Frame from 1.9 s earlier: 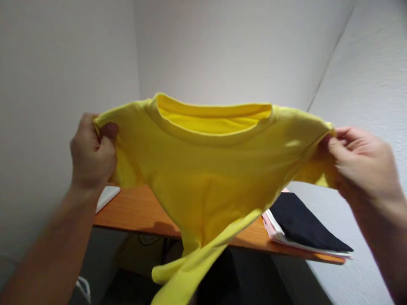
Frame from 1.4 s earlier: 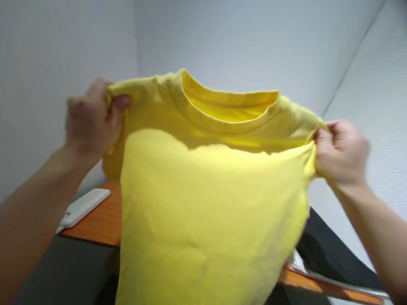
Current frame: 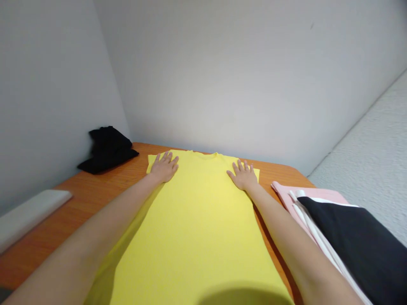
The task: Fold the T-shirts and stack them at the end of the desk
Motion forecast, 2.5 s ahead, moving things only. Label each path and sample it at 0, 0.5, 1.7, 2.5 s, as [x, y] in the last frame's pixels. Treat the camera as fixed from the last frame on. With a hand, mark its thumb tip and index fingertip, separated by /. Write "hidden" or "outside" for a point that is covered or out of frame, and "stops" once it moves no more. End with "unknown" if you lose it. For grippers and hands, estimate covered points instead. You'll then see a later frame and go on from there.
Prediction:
left hand: [179, 166]/[179, 157] [197, 199]/[198, 186] [175, 261]/[176, 228] [173, 266]/[176, 236]
right hand: [228, 171]/[234, 162] [196, 202]/[201, 186] outside/[208, 244] outside

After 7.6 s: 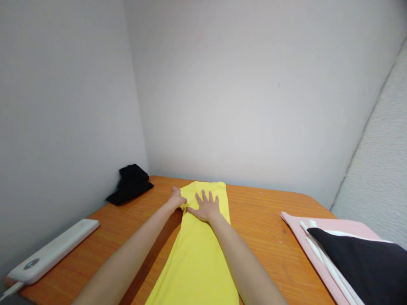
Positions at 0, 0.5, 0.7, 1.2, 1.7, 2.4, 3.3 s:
yellow T-shirt: [202, 241] [205, 243] [205, 242] [202, 241] [201, 245] [198, 246] [198, 259]
left hand: [189, 196]/[186, 191] [201, 208]/[204, 207] [200, 211]/[202, 210] [191, 206]/[194, 202] [189, 209]/[192, 212] [191, 210]/[194, 211] [183, 213]/[192, 205]
right hand: [188, 209]/[197, 194] [211, 191]/[210, 187] [206, 185]/[208, 182] [196, 187]/[200, 189] [199, 188]/[201, 186] [191, 183]/[195, 182] [197, 204]/[201, 194]

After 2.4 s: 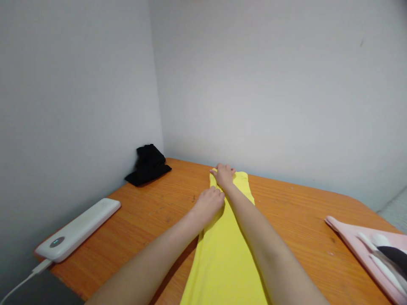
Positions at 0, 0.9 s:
yellow T-shirt: [224, 239] [226, 254]
left hand: [218, 201]/[220, 203] [210, 204]/[218, 196]
right hand: [213, 170]/[217, 170] [224, 195]/[227, 184]

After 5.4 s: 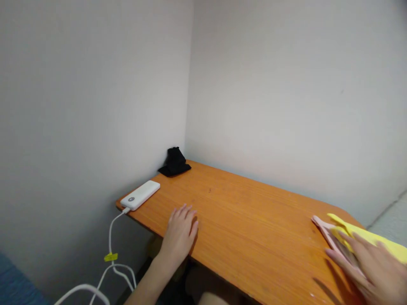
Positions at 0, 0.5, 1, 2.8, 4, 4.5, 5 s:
black T-shirt with heart print: [175, 163] [175, 163] [193, 183] outside [240, 225] [240, 226] [239, 229]
left hand: [197, 223]/[199, 215] [189, 221]/[189, 211] [187, 220]/[188, 212] unknown

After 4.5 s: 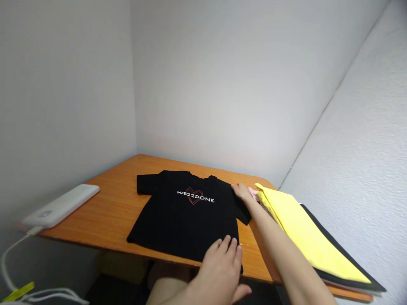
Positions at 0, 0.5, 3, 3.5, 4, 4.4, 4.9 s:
black T-shirt with heart print: [189, 212] [189, 215] [170, 220] [177, 209] [178, 215] [175, 219] [177, 231]
left hand: [251, 290]/[244, 247] [229, 262]/[232, 257] unknown

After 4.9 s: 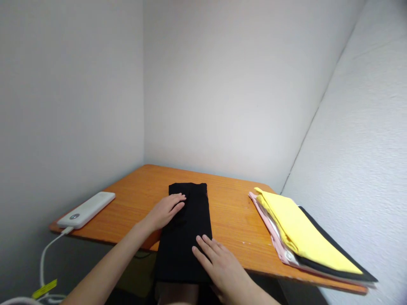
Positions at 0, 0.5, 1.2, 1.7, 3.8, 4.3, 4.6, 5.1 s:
yellow T-shirt: [298, 227] [298, 227] [298, 227] [298, 227] [288, 241] [227, 166] [176, 122] [142, 172]
black T-shirt with heart print: [186, 230] [192, 237] [192, 219] [193, 221] [295, 222] [219, 152] [153, 139] [125, 171]
stack of folded dark, white and pink shirts: [289, 252] [289, 252] [289, 252] [289, 252] [293, 256] [228, 176] [184, 143] [158, 170]
left hand: [183, 206]/[188, 200] [161, 257]/[180, 249] [176, 209]/[169, 201] [180, 214]/[181, 200] [184, 223]/[180, 214] [183, 223]/[180, 214] [185, 222]/[180, 214] [190, 224]/[182, 215]
right hand: [214, 282]/[193, 248] [226, 274]/[205, 264] [205, 218]/[218, 218] [210, 217]/[213, 221] [310, 232]/[312, 240] [226, 147]/[230, 145] [160, 141]/[164, 133] [161, 173]/[164, 172]

